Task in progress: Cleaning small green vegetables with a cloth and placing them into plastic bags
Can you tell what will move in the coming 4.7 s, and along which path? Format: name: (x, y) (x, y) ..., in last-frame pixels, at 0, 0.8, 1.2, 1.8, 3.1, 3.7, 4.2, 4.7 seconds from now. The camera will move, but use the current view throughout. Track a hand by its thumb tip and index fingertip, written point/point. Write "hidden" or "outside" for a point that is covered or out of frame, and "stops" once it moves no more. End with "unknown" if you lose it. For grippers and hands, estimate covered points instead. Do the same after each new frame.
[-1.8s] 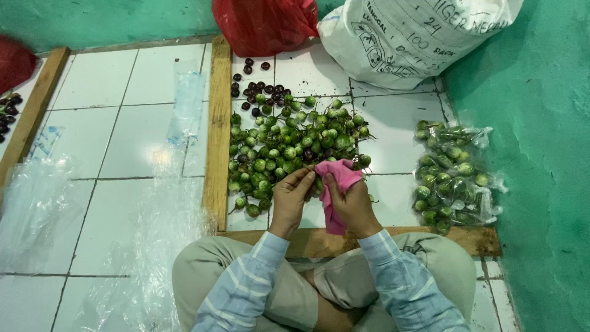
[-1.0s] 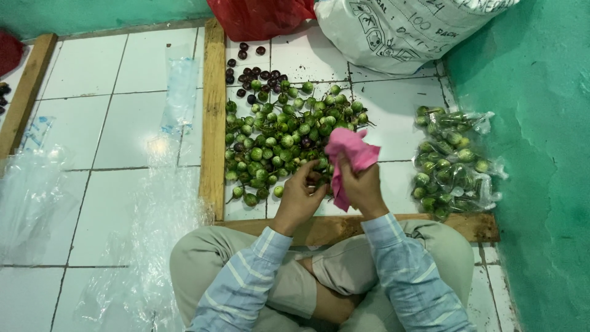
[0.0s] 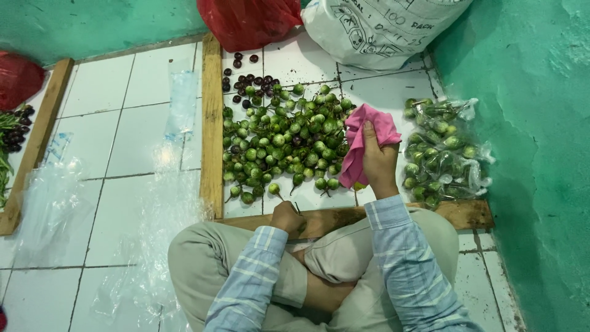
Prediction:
pink cloth: (367, 136) (370, 137) (358, 138) (340, 133) (316, 154) (311, 158) (317, 153) (313, 146)
small green eggplant: hidden hidden hidden (315, 145) (301, 171) (296, 171) (297, 169) (300, 163)
left hand: (302, 221)/(296, 215) (293, 182)/(282, 180) (287, 146)/(276, 134) (334, 144)/(323, 125) (299, 159)/(301, 157) (293, 160)/(300, 162) (309, 170)/(303, 160) (294, 155)/(298, 151)
right hand: (361, 131)/(359, 130) (364, 132)/(362, 133) (349, 129)/(344, 131) (330, 124)/(316, 140) (299, 158)/(302, 159) (293, 166)/(301, 160) (298, 160)/(308, 158) (307, 149)/(304, 173)

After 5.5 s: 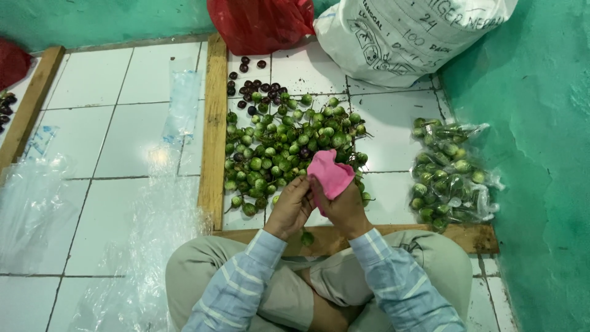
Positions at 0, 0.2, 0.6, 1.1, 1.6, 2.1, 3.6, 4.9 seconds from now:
pink cloth: (329, 175) (343, 174) (368, 169) (381, 173) (373, 174) (360, 166) (357, 167) (308, 175)
small green eggplant: (313, 188) (313, 190) (305, 211) (297, 234) stops
left hand: (310, 180)/(314, 179) (315, 183)/(310, 180) (291, 232)/(286, 228) (293, 238)/(289, 232) (266, 213)/(259, 212) (257, 200)/(251, 204) (289, 194)/(286, 189) (305, 180)/(304, 198)
right hand: (308, 180)/(324, 170) (328, 171)/(329, 175) (362, 162)/(358, 166) (373, 164)/(368, 165) (421, 145)/(384, 145) (418, 152)/(378, 147) (398, 155)/(374, 148) (306, 189)/(308, 174)

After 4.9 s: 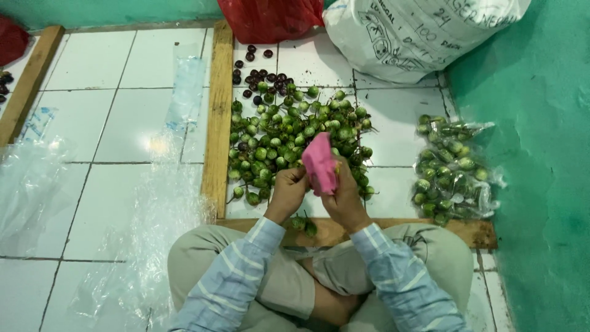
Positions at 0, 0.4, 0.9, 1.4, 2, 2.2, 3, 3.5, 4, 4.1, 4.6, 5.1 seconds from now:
pink cloth: (320, 163) (333, 167) (330, 173) (347, 162) (350, 167) (347, 159) (343, 169) (335, 177) (340, 171) (345, 173) (373, 162) (361, 156)
small green eggplant: hidden (317, 179) (320, 175) (322, 170) (313, 176) (318, 167) (319, 169) (321, 171) (323, 173) (323, 173) (325, 218) (329, 226)
left hand: (314, 169)/(313, 187) (321, 165)/(327, 174) (314, 164)/(313, 160) (323, 175)/(314, 155) (322, 179)/(315, 162) (317, 167)/(313, 160) (315, 170)/(317, 162) (314, 170)/(317, 160) (320, 175)/(322, 164) (323, 174)/(323, 165) (326, 226)/(323, 208) (328, 233)/(324, 219)
right hand: (317, 177)/(320, 163) (341, 170)/(333, 168) (326, 171)/(323, 175) (366, 154)/(345, 163) (349, 151)/(334, 162) (350, 162)/(334, 175) (343, 156)/(328, 178) (318, 163)/(321, 162) (324, 161)/(323, 172) (328, 158)/(325, 156) (366, 145)/(361, 145) (351, 150)/(352, 153)

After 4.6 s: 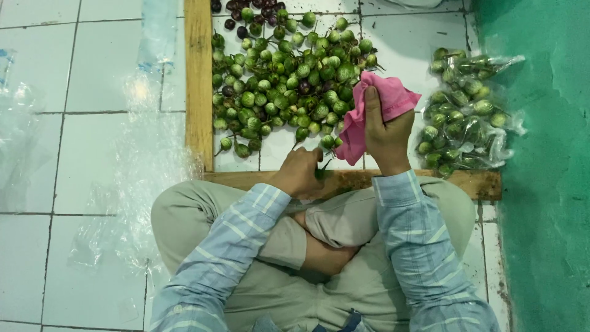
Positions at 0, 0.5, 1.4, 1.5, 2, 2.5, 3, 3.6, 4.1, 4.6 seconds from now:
pink cloth: (376, 109) (362, 102) (338, 117) (338, 118) (343, 114) stops
small clear plastic bag: hidden hidden hidden hidden hidden (167, 183) (175, 172) (127, 156) (225, 121) (323, 86)
left hand: (321, 180)/(318, 161) (323, 187)/(319, 173) (315, 180)/(305, 167) (316, 180)/(298, 162) (168, 201)/(159, 187) (162, 197)/(146, 191) (158, 192)/(150, 189) (128, 162)/(132, 137) (243, 135)/(249, 125) (323, 135)/(322, 107)
right hand: (368, 87)/(362, 87) (349, 95)/(350, 98) (328, 137)/(348, 122) (331, 139)/(342, 131) (233, 185)/(237, 173) (168, 169)/(178, 144) (182, 160)/(179, 148) (159, 168)/(137, 153) (253, 153)/(254, 138) (346, 117)/(339, 108)

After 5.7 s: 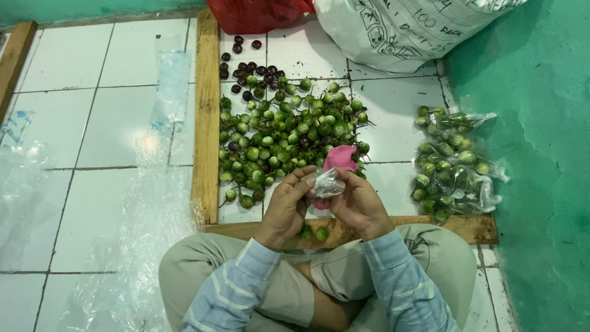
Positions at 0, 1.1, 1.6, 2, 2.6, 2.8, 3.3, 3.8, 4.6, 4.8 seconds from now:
small green eggplant: (306, 231) (306, 231) (306, 231) (306, 231) (306, 231) (306, 231) (306, 231) (307, 227) (311, 193) (304, 189)
small green eggplant: (322, 233) (322, 233) (317, 233) (307, 201) hidden hidden hidden hidden hidden hidden
small clear plastic bag: (325, 184) (286, 170) (289, 177) (294, 177) (319, 185) (319, 184) (295, 178) (292, 182) (295, 184) (298, 188)
left hand: (314, 177)/(315, 166) (269, 171)/(274, 164) (276, 179)/(274, 171) (279, 177)/(279, 174) (312, 187)/(311, 191) (311, 186)/(310, 190) (280, 173)/(278, 176) (279, 177)/(275, 179) (281, 178)/(280, 180) (289, 181)/(288, 183)
right hand: (338, 168)/(330, 170) (312, 209)/(318, 202) (309, 241)/(320, 228) (306, 213)/(301, 198) (322, 186)/(324, 188) (319, 188)/(324, 184) (313, 199)/(309, 189) (312, 229)/(314, 227) (310, 205)/(309, 186) (303, 194)/(306, 180)

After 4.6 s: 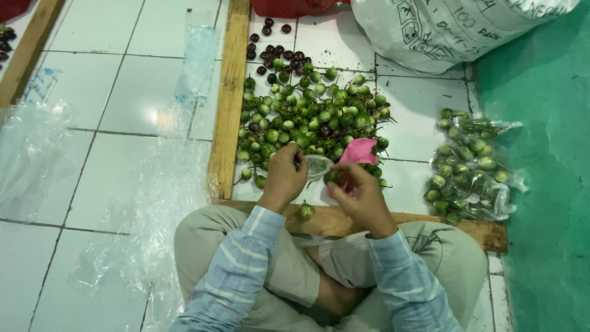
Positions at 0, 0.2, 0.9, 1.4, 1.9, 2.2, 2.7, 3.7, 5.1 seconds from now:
small green eggplant: (332, 177) (327, 172) (317, 187) hidden hidden hidden hidden hidden hidden
small green eggplant: (306, 210) (306, 210) (306, 210) (310, 210) (315, 211) (313, 182) (313, 179) hidden hidden
small clear plastic bag: (316, 167) (320, 171) (318, 177) (313, 184) (311, 184) (312, 184) (312, 184) (314, 186) (326, 194)
left hand: (303, 159)/(302, 161) (311, 163)/(310, 166) (305, 164)/(306, 164) (297, 170)/(299, 168) (295, 169)/(296, 170) (301, 170)/(302, 171) (303, 169)/(305, 167) (313, 185)/(307, 176) (318, 189)/(322, 188)
right hand: (330, 188)/(331, 170) (325, 176)/(330, 163) (329, 173)/(329, 170) (299, 221)/(308, 211) (320, 219)/(312, 203) (313, 193)/(314, 174) (319, 189)/(317, 174) (326, 187)/(319, 181) (331, 189)/(326, 182)

